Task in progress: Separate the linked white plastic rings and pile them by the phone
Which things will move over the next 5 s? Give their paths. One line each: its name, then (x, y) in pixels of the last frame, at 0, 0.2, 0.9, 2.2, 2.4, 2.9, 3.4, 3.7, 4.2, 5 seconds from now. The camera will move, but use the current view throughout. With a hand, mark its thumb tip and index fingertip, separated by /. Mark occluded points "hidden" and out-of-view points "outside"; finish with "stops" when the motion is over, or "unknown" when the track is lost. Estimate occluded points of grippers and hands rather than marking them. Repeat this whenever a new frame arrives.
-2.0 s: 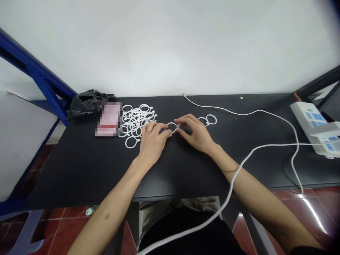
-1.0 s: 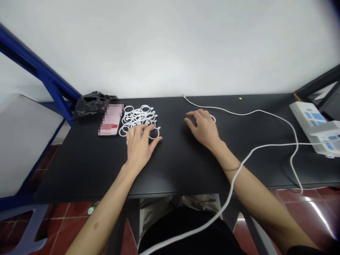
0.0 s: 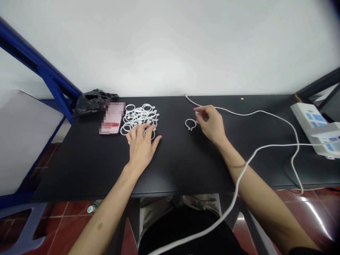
white plastic ring: (187, 121) (183, 121) (168, 135) (149, 134) (149, 134) hidden hidden hidden hidden hidden
white plastic ring: (190, 124) (190, 124) hidden (184, 126) (185, 126) (181, 133) (172, 135) (171, 136) (170, 135) hidden
left hand: (158, 135)/(154, 126) (163, 137)/(161, 126) (168, 140)/(167, 142) (136, 141)/(137, 139) (132, 141)/(135, 138) (158, 145)/(162, 137) (169, 142)/(171, 140) (169, 142)/(171, 141) (168, 141)/(170, 141) (132, 123)/(134, 121)
right hand: (198, 115)/(194, 111) (185, 122)/(185, 116) (178, 132)/(173, 126) (184, 123)/(191, 121) (183, 127)/(190, 124) (182, 129)/(183, 130) (178, 128)/(175, 130) (177, 132)/(172, 129) (176, 131)/(173, 131) (179, 127)/(176, 123)

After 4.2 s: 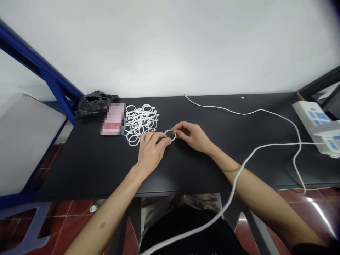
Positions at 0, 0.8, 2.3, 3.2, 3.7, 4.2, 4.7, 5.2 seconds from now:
left hand: (168, 141)/(170, 141) (133, 124)/(134, 122) (188, 135)/(190, 134) (186, 139)/(186, 136) (159, 120)/(156, 115) (153, 117)/(150, 118) (185, 133)/(181, 137) (186, 131)/(177, 146)
right hand: (176, 131)/(173, 131) (179, 127)/(176, 123) (190, 120)/(188, 119) (186, 124)/(184, 123) (186, 127)/(184, 127) (185, 128)/(184, 128) (182, 130)/(183, 132) (190, 129)/(188, 145)

